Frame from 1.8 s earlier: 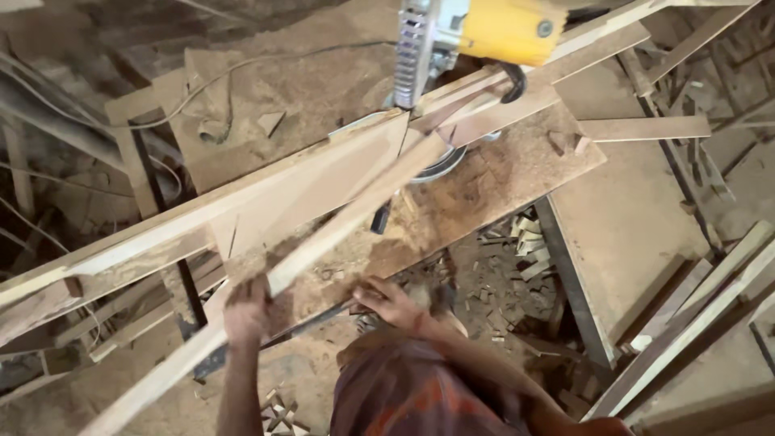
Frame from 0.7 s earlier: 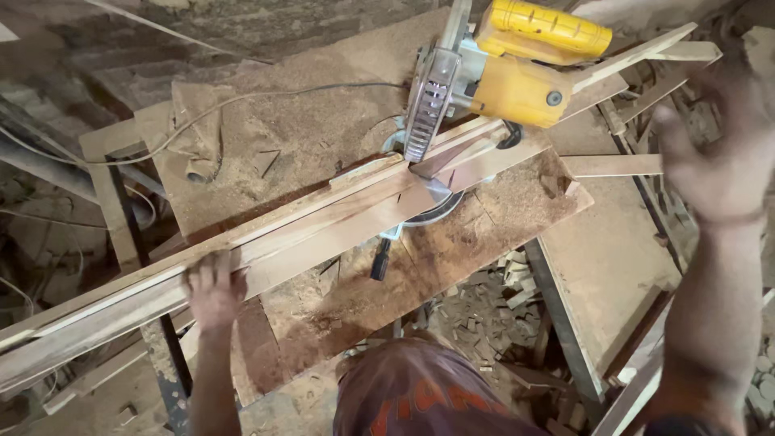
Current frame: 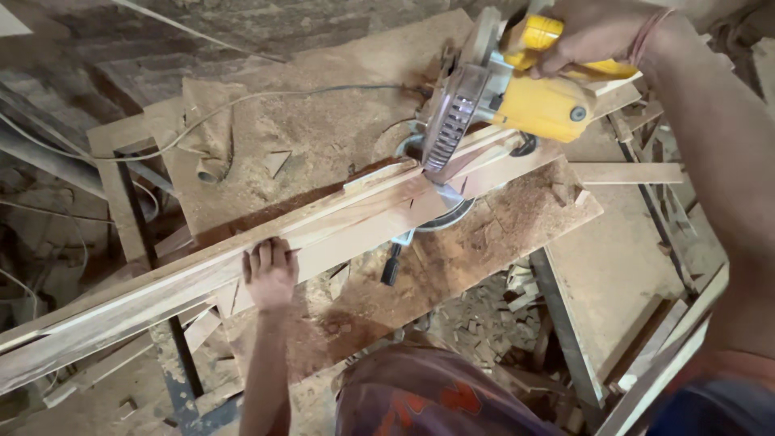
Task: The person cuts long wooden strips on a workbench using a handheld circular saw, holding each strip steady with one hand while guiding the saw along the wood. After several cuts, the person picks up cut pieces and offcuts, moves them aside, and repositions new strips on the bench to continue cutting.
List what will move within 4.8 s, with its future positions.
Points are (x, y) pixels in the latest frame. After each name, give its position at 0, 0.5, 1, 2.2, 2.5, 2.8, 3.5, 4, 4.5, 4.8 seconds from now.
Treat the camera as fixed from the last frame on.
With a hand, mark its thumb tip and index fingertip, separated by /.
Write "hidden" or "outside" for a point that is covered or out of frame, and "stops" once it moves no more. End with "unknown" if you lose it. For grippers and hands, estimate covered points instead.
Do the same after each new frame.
long wooden strip: (224, 269) (210, 273) (216, 270) (220, 273) (224, 287) (229, 293) (250, 269) (235, 266) (198, 279) (215, 275)
yellow miter saw: (521, 97) (480, 155) (478, 163) (507, 96) (512, 91) (517, 91) stops
left hand: (293, 247)/(278, 235) (292, 249)/(279, 237) (294, 247)/(280, 237) (319, 258)/(285, 238) (322, 269)/(288, 234) (312, 281)/(302, 237) (314, 238)/(297, 223) (310, 240)/(304, 228) (335, 234)/(295, 218) (332, 232)/(300, 218)
right hand: (534, 80)/(532, 59) (484, 192)/(485, 170) (472, 212)/(474, 183) (532, 60)/(548, 33) (533, 49)/(553, 14) (615, 56)/(644, 1) (445, 219)/(466, 186) (492, 222)/(498, 213) (490, 224)/(512, 214) (444, 202)/(448, 188)

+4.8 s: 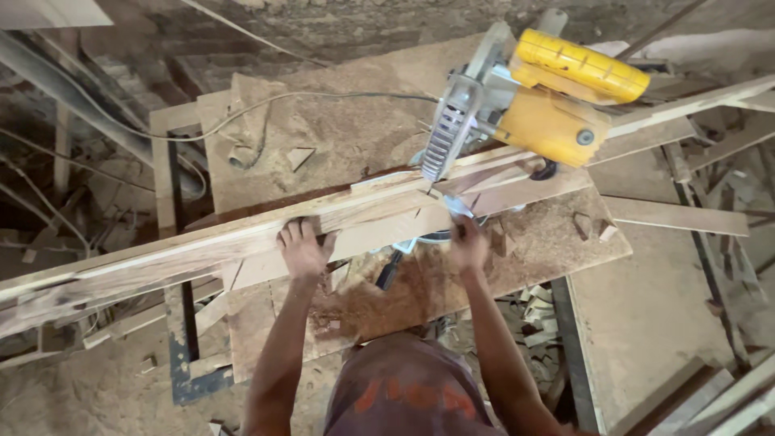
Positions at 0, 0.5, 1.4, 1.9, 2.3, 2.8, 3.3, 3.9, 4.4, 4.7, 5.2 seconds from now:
long wooden strip: (224, 252) (240, 244) (245, 237) (244, 245) (241, 237) (234, 241) (229, 246) (233, 254) (238, 258) stops
yellow miter saw: (530, 115) (530, 115) (530, 115) (530, 115) (533, 117) (487, 169) (474, 182) (529, 109) stops
left hand: (338, 230)/(309, 212) (344, 225)/(327, 212) (355, 224)/(344, 210) (329, 230)/(320, 218) (327, 229)/(320, 218) (327, 227)/(320, 217) (326, 228)/(320, 215) (344, 244)/(317, 219) (344, 246)/(326, 217) (344, 225)/(330, 206) (332, 233)/(327, 218)
right hand: (450, 216)/(457, 202) (429, 194)/(432, 182) (552, 220)/(553, 220) (618, 118)/(679, 51) (523, 92)/(527, 82) (471, 213)/(478, 193) (452, 230)/(458, 210) (528, 66)/(557, 32) outside (561, 272)/(565, 271) (766, 209)/(771, 205)

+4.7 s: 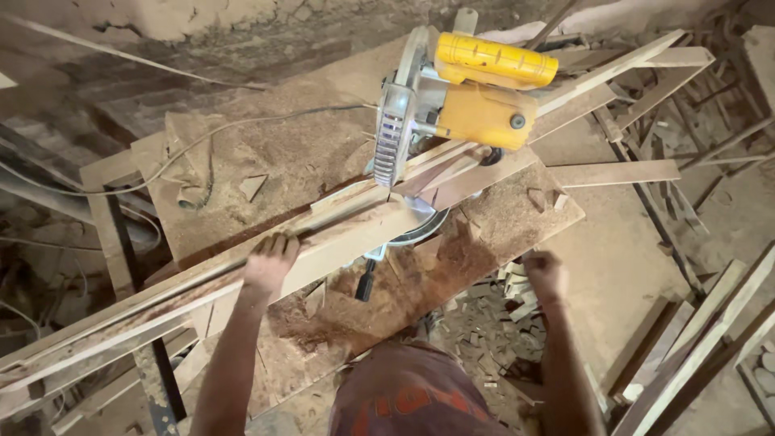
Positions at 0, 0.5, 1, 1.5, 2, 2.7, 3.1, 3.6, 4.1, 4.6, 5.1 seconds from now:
long wooden strip: (212, 294) (208, 298) (216, 286) (215, 282) (210, 286) (209, 286) (206, 287) (214, 288) (226, 298) (226, 297) (225, 280)
yellow miter saw: (466, 107) (466, 107) (466, 107) (468, 108) (437, 167) (432, 180) (429, 181) (459, 115) (461, 106) stops
left hand: (310, 247)/(292, 230) (300, 257)/(291, 243) (292, 258)/(284, 248) (296, 256)/(288, 245) (298, 256)/(289, 245) (297, 257)/(288, 243) (297, 256)/(289, 244) (312, 260)/(294, 244) (320, 281)/(291, 243) (300, 251)/(286, 239) (307, 249)/(303, 238)
right hand: (525, 248)/(528, 247) (680, 159)/(683, 154) (575, 82)/(603, 32) (456, 83)/(457, 73) (424, 217)/(425, 188) (416, 228)/(418, 215) (411, 232)/(415, 216) (453, 90)/(463, 65) (452, 79)/(463, 42) (455, 73)/(465, 42) (452, 82)/(472, 66)

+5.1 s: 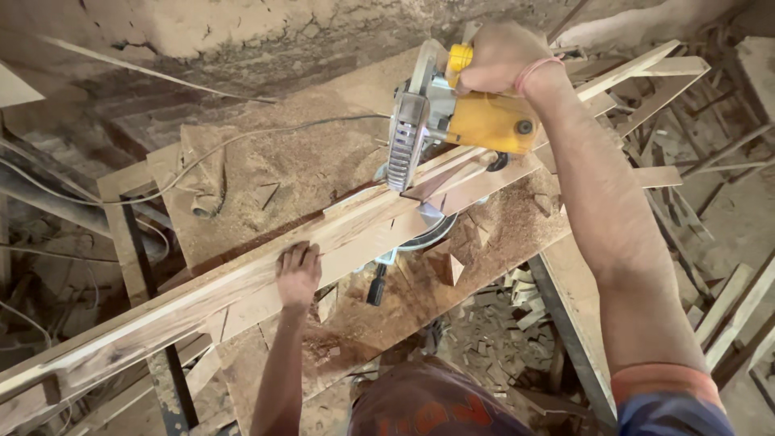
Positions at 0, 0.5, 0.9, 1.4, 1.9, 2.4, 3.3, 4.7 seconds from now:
long wooden strip: (240, 285) (239, 284) (235, 287) (235, 286) (244, 290) (253, 300) (256, 275) (253, 284)
yellow miter saw: (472, 115) (474, 118) (444, 161) (436, 187) (446, 138) (472, 120) (469, 122) (437, 191)
left hand: (320, 253)/(316, 243) (324, 252)/(314, 244) (322, 251)/(307, 243) (324, 252)/(309, 244) (331, 257)/(316, 244) (343, 281)/(326, 240) (328, 250)/(320, 239) (326, 253)/(317, 241)
right hand: (463, 88)/(481, 74) (465, 96)/(473, 73) (445, 190)/(446, 157) (432, 230)/(433, 219) (453, 140)/(452, 100) (469, 82)/(477, 59) (467, 92)/(482, 81) (432, 236)/(433, 220)

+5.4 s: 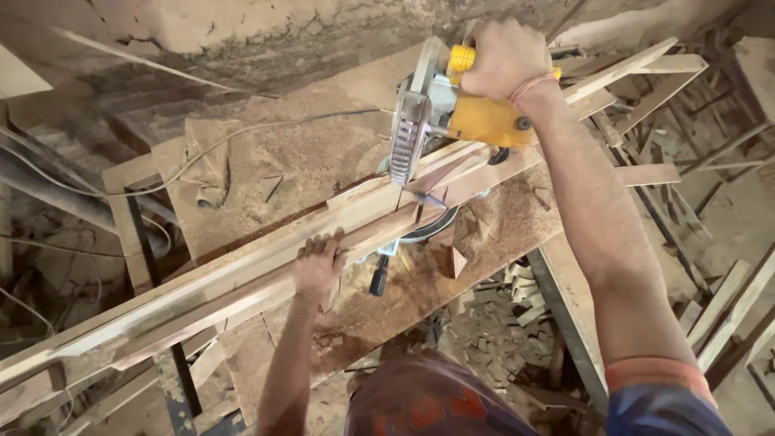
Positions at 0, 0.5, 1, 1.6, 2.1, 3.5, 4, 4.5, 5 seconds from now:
long wooden strip: (266, 288) (272, 278) (273, 262) (277, 258) (277, 256) (282, 282) (279, 266) (285, 260) (285, 258)
yellow miter saw: (472, 113) (472, 113) (472, 114) (471, 116) (456, 125) (472, 113) (472, 114) (467, 121) (457, 123)
left hand: (347, 250)/(341, 225) (337, 225)/(321, 219) (323, 246)/(312, 236) (332, 238)/(320, 229) (320, 244)/(309, 231) (344, 270)/(331, 239) (325, 251)/(311, 238) (319, 243)/(313, 232) (327, 239)/(319, 230)
right hand: (470, 74)/(477, 48) (466, 77)/(474, 50) (466, 80)/(481, 70) (467, 90)/(483, 74) (450, 124)/(464, 85) (475, 82)/(480, 63) (467, 83)/(482, 69) (459, 102)/(468, 84) (457, 122)/(472, 116)

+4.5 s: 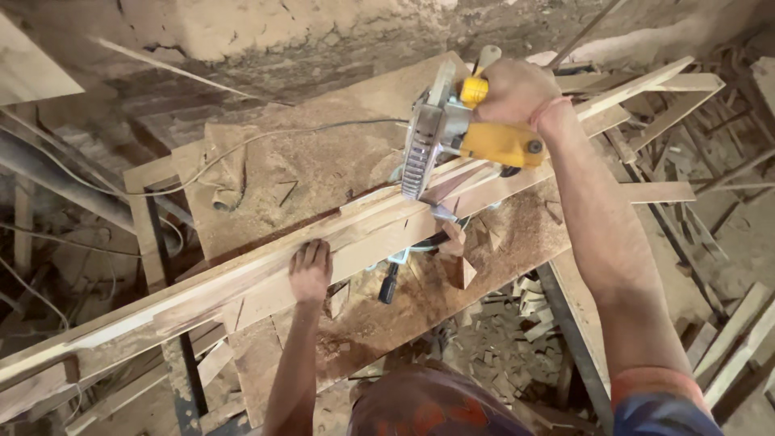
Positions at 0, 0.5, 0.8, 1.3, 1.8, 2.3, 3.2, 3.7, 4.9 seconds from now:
long wooden strip: (297, 264) (297, 262) (296, 260) (297, 261) (291, 262) (315, 279) (302, 273) (307, 273) (309, 261)
yellow miter saw: (482, 133) (472, 136) (457, 168) (452, 186) (453, 183) (484, 126) (487, 126) (487, 126) (458, 159)
left hand: (331, 249)/(326, 238) (339, 245)/(332, 236) (340, 249)/(332, 238) (341, 247)/(332, 238) (339, 246)/(331, 236) (373, 267)/(359, 237) (334, 251)/(327, 237) (333, 258)/(327, 248) (345, 245)/(339, 234)
right hand: (475, 115)/(484, 98) (472, 135)/(487, 129) (453, 202)/(458, 187) (446, 226)/(449, 213) (445, 214)/(447, 200) (476, 80)/(497, 67) (486, 87)/(498, 74) (485, 94)/(499, 82) (463, 180)/(461, 164)

